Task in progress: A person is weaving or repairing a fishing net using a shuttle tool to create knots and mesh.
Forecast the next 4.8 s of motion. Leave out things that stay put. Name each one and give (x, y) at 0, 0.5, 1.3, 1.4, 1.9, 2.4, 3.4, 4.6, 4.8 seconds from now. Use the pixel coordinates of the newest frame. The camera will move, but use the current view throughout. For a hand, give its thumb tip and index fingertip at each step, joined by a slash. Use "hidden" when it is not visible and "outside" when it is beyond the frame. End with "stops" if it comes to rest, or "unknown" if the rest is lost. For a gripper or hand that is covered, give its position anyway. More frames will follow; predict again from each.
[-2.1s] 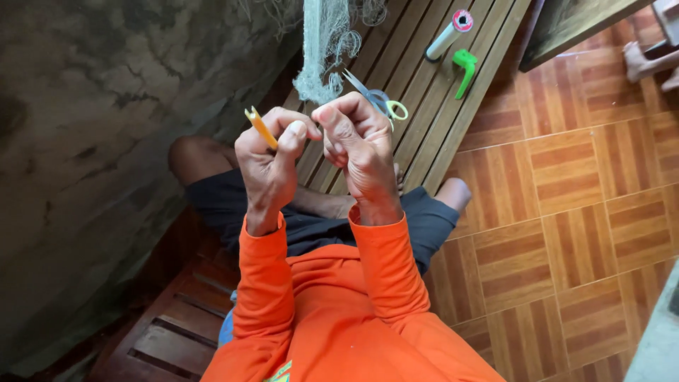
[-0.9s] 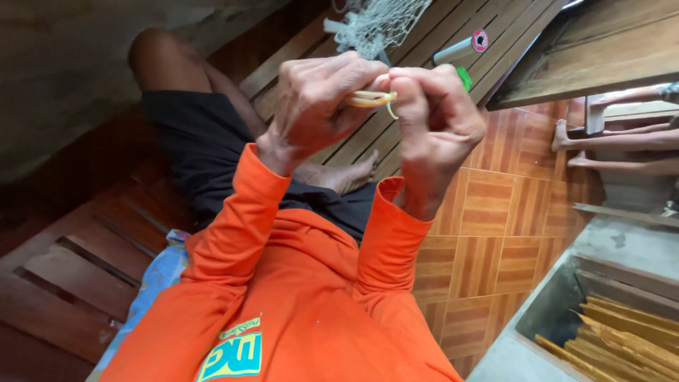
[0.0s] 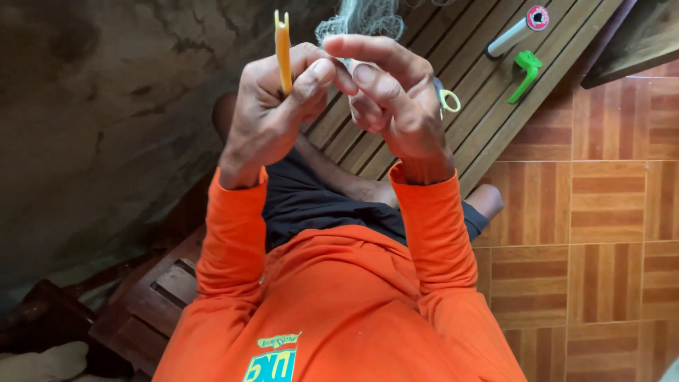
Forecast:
yellow netting shuttle: (284, 59) (314, 56) (246, 49) (248, 50) (252, 56) (231, 50) (274, 88) (237, 106) (253, 98)
left hand: (323, 67)/(344, 91) (346, 80)/(337, 106) (305, 61)/(311, 94) (305, 64)/(312, 97) (305, 65)/(312, 97) (290, 57)/(303, 90) (308, 74)/(312, 41) (256, 81)/(270, 63) (268, 83)/(286, 73)
right hand: (358, 66)/(330, 40) (348, 64)/(348, 67) (366, 82)/(365, 45) (342, 86)/(343, 40) (334, 77)/(338, 79) (351, 84)/(344, 29) (348, 58)/(351, 63) (363, 32)/(362, 32) (359, 39)/(359, 37)

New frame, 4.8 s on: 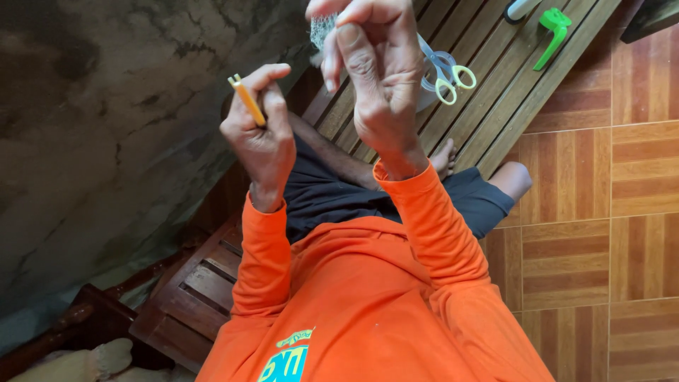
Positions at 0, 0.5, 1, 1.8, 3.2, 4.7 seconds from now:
yellow netting shuttle: (249, 103) (210, 103) (212, 111) (288, 106) (245, 52) (313, 62)
left hand: (264, 85)/(281, 73) (241, 92)/(261, 87) (250, 97)/(270, 91) (325, 79)/(334, 84) (322, 51)/(327, 55) (358, 67)/(357, 69)
right hand: (347, 32)/(347, 29) (330, 30)/(328, 33) (342, 31)/(340, 35) (359, 70)/(361, 63) (347, 52)/(341, 50) (398, 57)/(380, 53)

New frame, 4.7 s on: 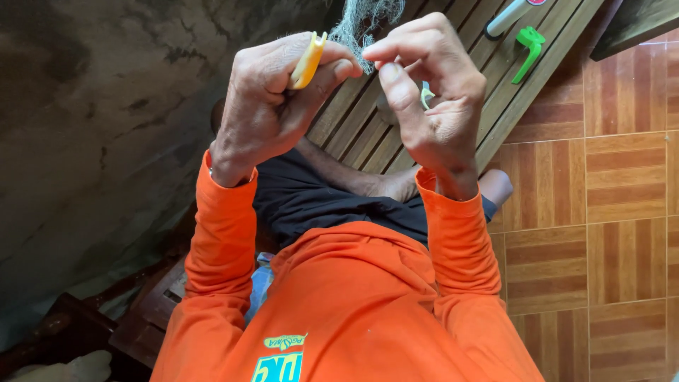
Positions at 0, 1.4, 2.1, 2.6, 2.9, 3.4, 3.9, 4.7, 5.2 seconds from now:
yellow netting shuttle: (308, 64) (287, 130) (339, 135) (342, 109) (359, 81) (386, 67) (391, 105) (385, 98) (348, 112)
white fishing net: (364, 23) (364, 23) (364, 23) (364, 23) (364, 23) (364, 23) (364, 23) outside outside
left hand: (350, 69)/(349, 72) (338, 111)/(350, 114) (367, 121)/(377, 125) (352, 111)/(361, 109) (352, 105)/(341, 81) (344, 58)/(342, 35) (317, 16)/(316, 5) (309, 67)/(325, 77) (285, 90)/(292, 86)
right hand: (388, 61)/(371, 57) (406, 64)/(402, 67) (663, 332)/(635, 313) (326, 119)/(332, 77) (355, 73)/(330, 70) (376, 70)/(357, 60) (388, 94)/(378, 85) (388, 74)/(377, 63) (344, 79)/(322, 82)

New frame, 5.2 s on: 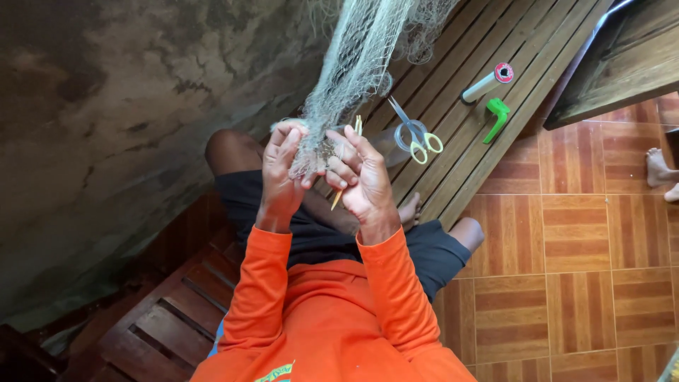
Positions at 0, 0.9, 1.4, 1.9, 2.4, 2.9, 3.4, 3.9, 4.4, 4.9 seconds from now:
yellow netting shuttle: (349, 157) (357, 149) (365, 146) (374, 145) (375, 149) (390, 153) (390, 144) (382, 106) (404, 99) (413, 103)
white fishing net: (350, 69) (341, 54) (345, 61) (334, 75) (273, 93) (248, 79) (300, 70) (303, 70) (329, 59) (308, 64)
left hand: (294, 132)/(300, 129) (246, 126)/(286, 142) (295, 146)/(300, 155) (262, 190)/(318, 137) (181, 165)/(283, 51) (161, 126)/(240, 92) (274, 122)/(284, 81) (276, 121)/(287, 109) (242, 125)/(293, 109) (258, 103)/(273, 105)
right hand: (349, 128)/(327, 128) (353, 125)/(350, 125) (365, 125)/(361, 120) (369, 127)/(366, 124) (385, 138)/(380, 134) (382, 159)/(374, 143) (377, 144)/(375, 126) (352, 103)/(349, 99) (385, 90)/(380, 90) (394, 93)/(390, 93)

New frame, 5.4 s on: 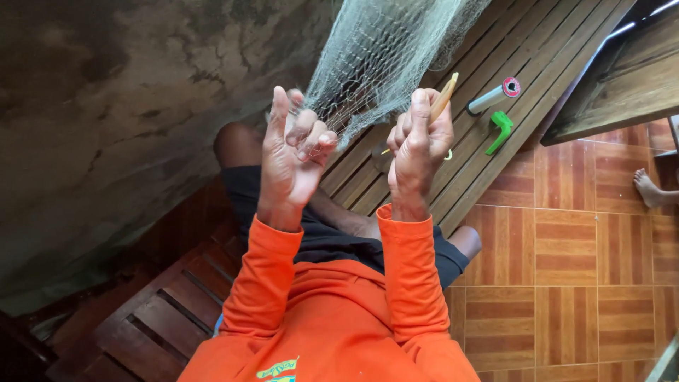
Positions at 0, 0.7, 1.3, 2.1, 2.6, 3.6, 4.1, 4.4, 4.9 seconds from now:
yellow netting shuttle: (436, 107) (448, 102) (427, 107) (432, 145) (356, 163) (330, 139) (345, 132) (347, 136) (355, 126)
white fishing net: (382, 58) (386, 68) (377, 62) (352, 61) (346, 64) (354, 56) (354, 46) (368, 53) (362, 59)
left hand: (275, 95)/(297, 96) (338, 130)/(351, 137) (291, 89)/(301, 96) (276, 113)/(302, 126) (326, 142)/(321, 119) (319, 107)/(297, 122) (345, 100)/(322, 118) (356, 108)/(326, 131) (351, 100)/(318, 115)
right hand: (421, 95)/(415, 97) (436, 86)/(429, 88) (414, 96)/(409, 98) (428, 151)/(420, 133) (358, 174)/(351, 157) (349, 155)/(350, 139) (421, 369)/(429, 362) outside/(433, 377) (447, 324)/(457, 304)

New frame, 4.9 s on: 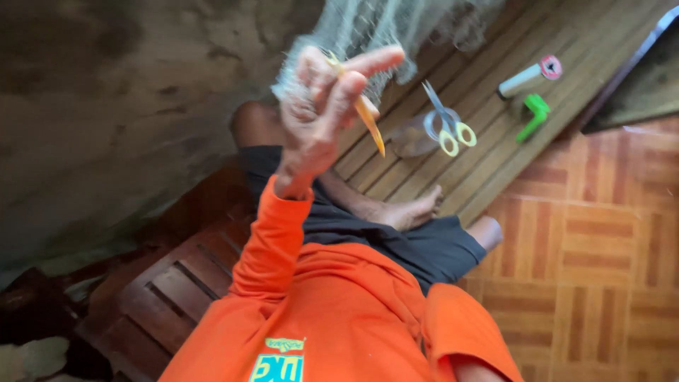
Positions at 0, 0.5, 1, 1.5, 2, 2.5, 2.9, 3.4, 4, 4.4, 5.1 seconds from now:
yellow netting shuttle: (362, 106) (372, 126) (353, 124) (369, 206) (365, 217) (334, 200) (341, 196) (356, 139) (346, 108) (350, 105) (359, 99)
white fishing net: (371, 32) (390, 52) (352, 48) (373, 54) (351, 67) (352, 63) (343, 62) (367, 62) (358, 60) (338, 71) (357, 58)
scissors with pale yellow handles: (448, 121) (448, 121) (448, 121) (448, 121) (448, 121) (448, 121) (448, 121) (448, 121) (448, 121) (444, 123) (461, 132)
left hand: (357, 77)/(323, 94) (370, 95)/(334, 106) (361, 101)/(325, 113) (331, 89)/(319, 107) (340, 94)/(310, 104) (370, 112)/(316, 105) (342, 94)/(301, 100) (351, 87)/(321, 105) (336, 86)/(315, 110) (342, 80)/(318, 104) (351, 77)/(339, 101)
right hand: (458, 319)/(470, 299) outside/(545, 305) (346, 168)/(375, 121) (383, 211)/(389, 201) (383, 218)/(373, 206) (327, 225)/(319, 217) (341, 204)/(357, 188) (358, 148)/(377, 150) (457, 148)/(470, 124) (453, 144)/(459, 127) (459, 159)/(469, 132)

